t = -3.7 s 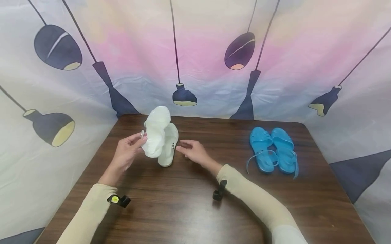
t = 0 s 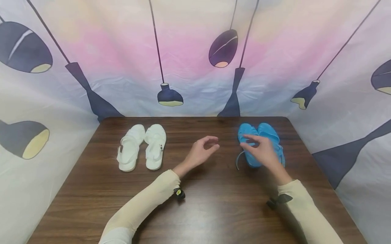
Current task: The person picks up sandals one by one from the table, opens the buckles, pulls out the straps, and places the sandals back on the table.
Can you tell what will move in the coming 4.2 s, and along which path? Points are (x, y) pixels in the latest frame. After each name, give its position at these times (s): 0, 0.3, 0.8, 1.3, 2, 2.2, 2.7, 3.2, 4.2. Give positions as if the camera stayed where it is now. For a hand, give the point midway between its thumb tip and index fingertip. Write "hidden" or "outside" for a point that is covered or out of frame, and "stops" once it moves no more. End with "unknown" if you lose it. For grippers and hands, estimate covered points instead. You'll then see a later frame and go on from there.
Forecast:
blue sandal: (249, 143) (249, 143) (249, 143) (250, 145) (250, 145) (250, 145) (243, 142) (228, 143) (206, 158)
left hand: (214, 143) (229, 144) (242, 146) (247, 152) (244, 149) (244, 148) (237, 147) (220, 148) (198, 164)
right hand: (237, 140) (250, 141) (254, 145) (254, 146) (253, 145) (253, 144) (244, 142) (228, 145) (204, 164)

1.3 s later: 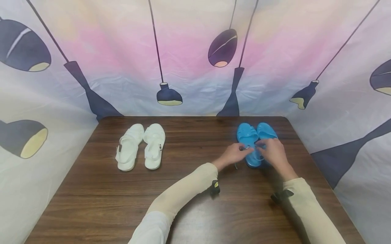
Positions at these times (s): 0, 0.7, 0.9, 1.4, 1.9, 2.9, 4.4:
blue sandal: (249, 144) (249, 145) (249, 144) (242, 142) (227, 142) (205, 157) (203, 163)
left hand: (246, 152) (243, 149) (243, 148) (236, 146) (219, 147) (197, 163) (186, 173)
right hand: (253, 146) (252, 145) (252, 143) (243, 142) (227, 144) (203, 164) (190, 168)

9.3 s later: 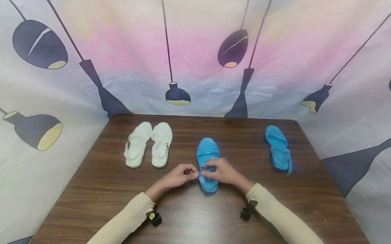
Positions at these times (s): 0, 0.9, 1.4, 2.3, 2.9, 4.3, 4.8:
left hand: (193, 176) (193, 175) (194, 174) (194, 172) (194, 171) (188, 164) (180, 170)

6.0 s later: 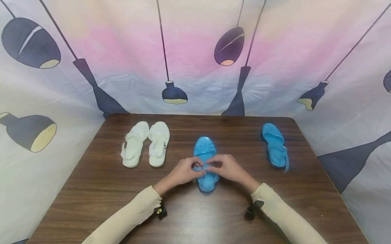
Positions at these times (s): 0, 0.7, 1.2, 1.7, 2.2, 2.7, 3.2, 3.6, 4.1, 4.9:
right hand: (201, 167) (199, 170) (206, 167) (198, 167) (201, 168) (208, 164) (199, 165) (198, 169) (200, 170) (209, 167)

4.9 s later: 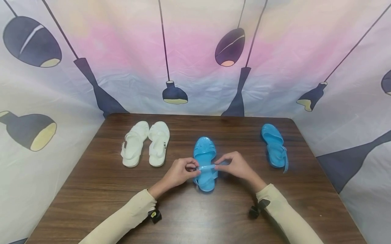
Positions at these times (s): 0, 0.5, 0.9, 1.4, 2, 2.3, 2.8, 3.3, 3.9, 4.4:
blue sandal: (205, 163) (206, 164) (205, 163) (206, 163) (206, 164) (206, 164) (206, 163) (206, 164) (206, 163) (212, 155)
left hand: (195, 171) (195, 170) (195, 169) (195, 169) (194, 167) (195, 167) (195, 169) (197, 170) (196, 167) (202, 160)
right hand: (210, 167) (213, 161) (204, 152) (194, 152) (205, 153) (209, 161) (209, 168) (207, 169) (207, 167) (215, 158)

